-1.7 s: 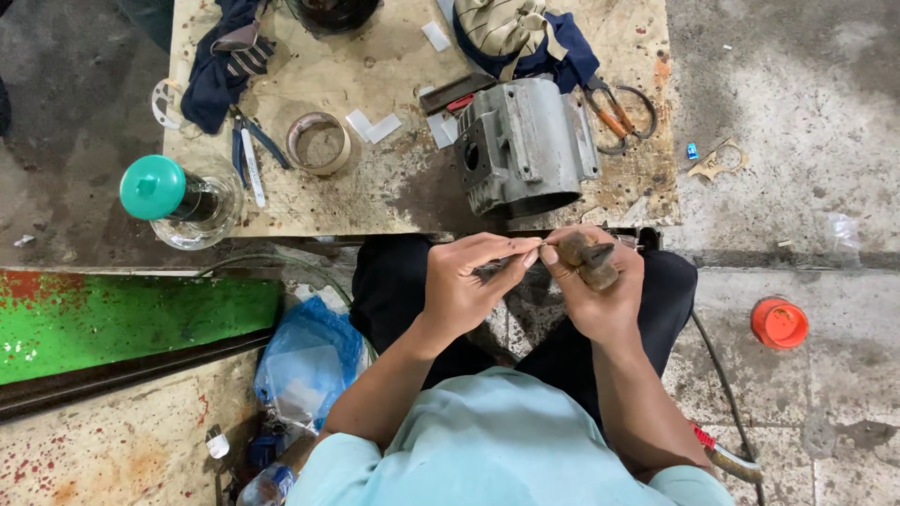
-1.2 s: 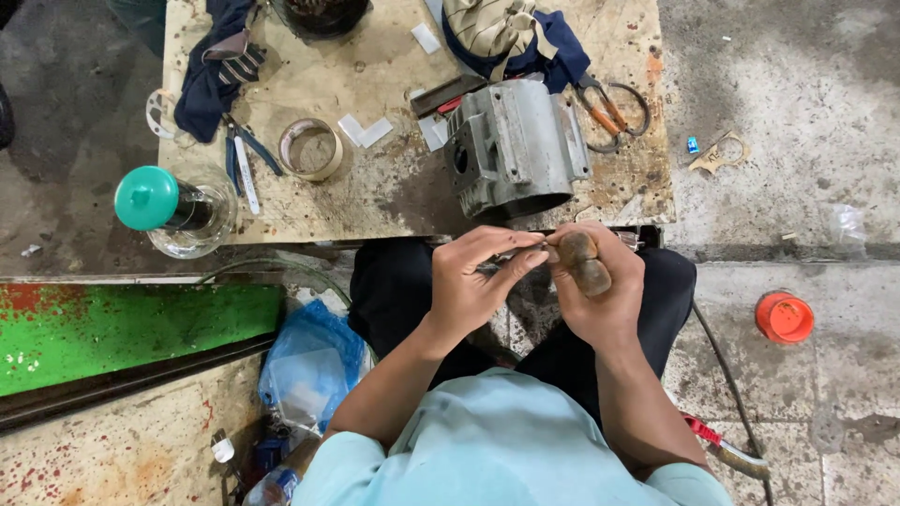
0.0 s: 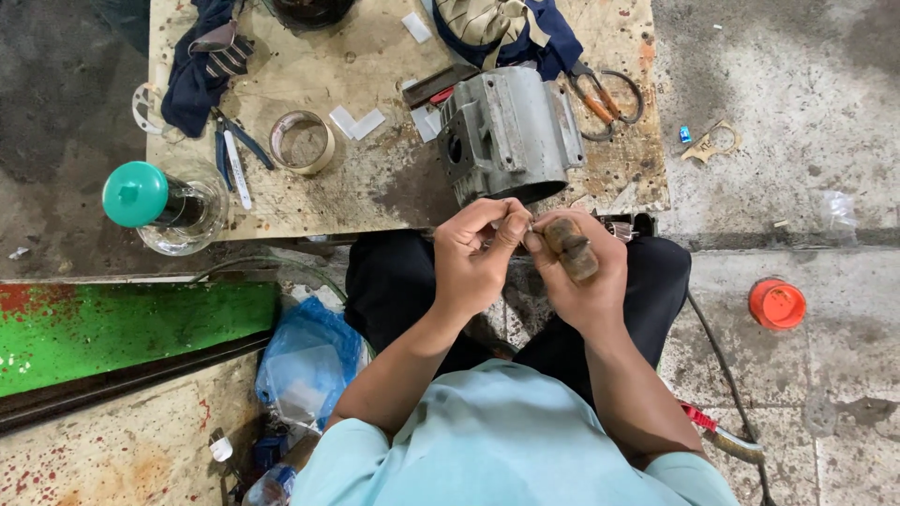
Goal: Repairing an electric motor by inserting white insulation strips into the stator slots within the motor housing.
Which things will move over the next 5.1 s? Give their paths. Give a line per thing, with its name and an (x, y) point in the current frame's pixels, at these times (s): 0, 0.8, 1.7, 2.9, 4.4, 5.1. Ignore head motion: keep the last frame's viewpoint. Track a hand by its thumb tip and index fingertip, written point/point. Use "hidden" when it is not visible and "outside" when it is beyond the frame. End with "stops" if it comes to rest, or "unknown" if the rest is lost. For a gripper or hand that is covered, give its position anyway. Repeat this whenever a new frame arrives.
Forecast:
yellow-handled pliers: (571, 249) (544, 248) (581, 242) (579, 253) (575, 230) (554, 243)
white insulation strip: (527, 228) (517, 213) (519, 222) (541, 233) (517, 211) (528, 220)
left hand: (520, 214)/(528, 213) (508, 217)/(509, 200) (523, 228)/(509, 203) (533, 237)/(541, 234) (507, 210)/(510, 200) (515, 226)/(517, 204)
right hand: (529, 234)/(537, 235) (520, 265)/(518, 239) (532, 237)/(543, 246) (550, 235)/(551, 232) (541, 228)/(536, 227) (527, 244)/(533, 226)

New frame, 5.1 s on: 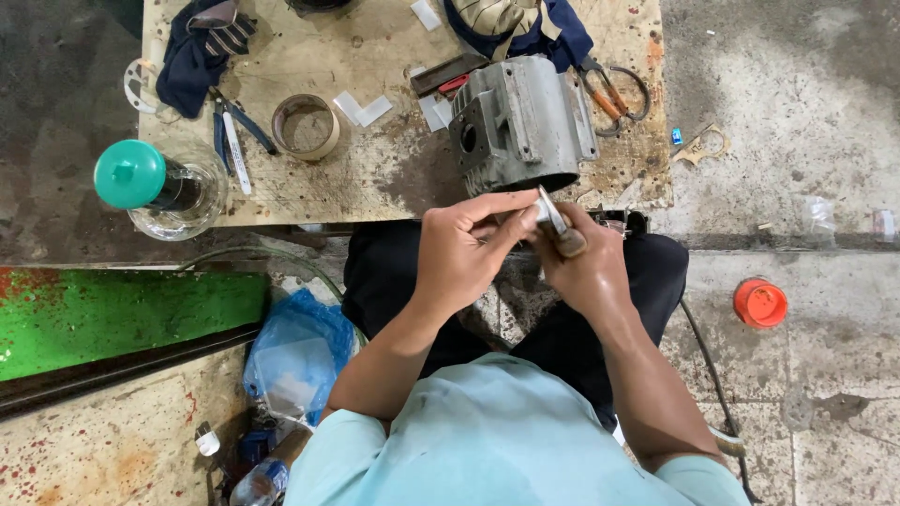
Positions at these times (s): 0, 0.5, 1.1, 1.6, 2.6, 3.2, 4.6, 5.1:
yellow-handled pliers: (564, 233) (559, 237) (562, 235) (589, 227) (613, 152) stops
white insulation strip: (540, 209) (538, 201) (542, 202) (536, 205) (546, 247) (561, 220) (560, 215) (553, 211)
left hand: (531, 215)/(534, 192) (529, 203)/(530, 183) (536, 206)/(537, 186) (537, 200)/(532, 179) (551, 222)/(557, 205) (553, 227)/(556, 217) (550, 226)/(543, 203) (547, 224)/(546, 214)
right hand: (535, 234)/(542, 217) (528, 251)/(517, 233) (525, 232)/(537, 215) (536, 228)/(548, 211) (559, 235)/(553, 244) (566, 220)/(576, 218) (573, 210)/(568, 202) (551, 215)/(559, 205)

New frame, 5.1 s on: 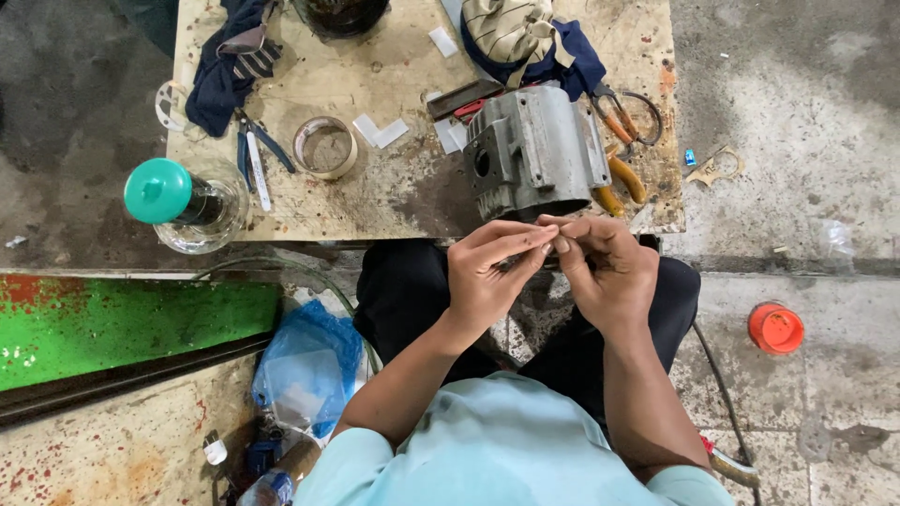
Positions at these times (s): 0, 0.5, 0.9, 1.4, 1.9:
white insulation strip: (557, 232) (550, 229) (545, 227) (539, 225) (552, 248)
left hand: (551, 244)/(550, 235) (546, 247)/(557, 237) (553, 241)/(558, 237) (539, 235)/(534, 214) (546, 259)/(545, 235)
right hand: (555, 236)/(563, 226) (564, 232)/(558, 219) (561, 226)/(549, 226) (537, 238)/(539, 226) (552, 266)/(561, 223)

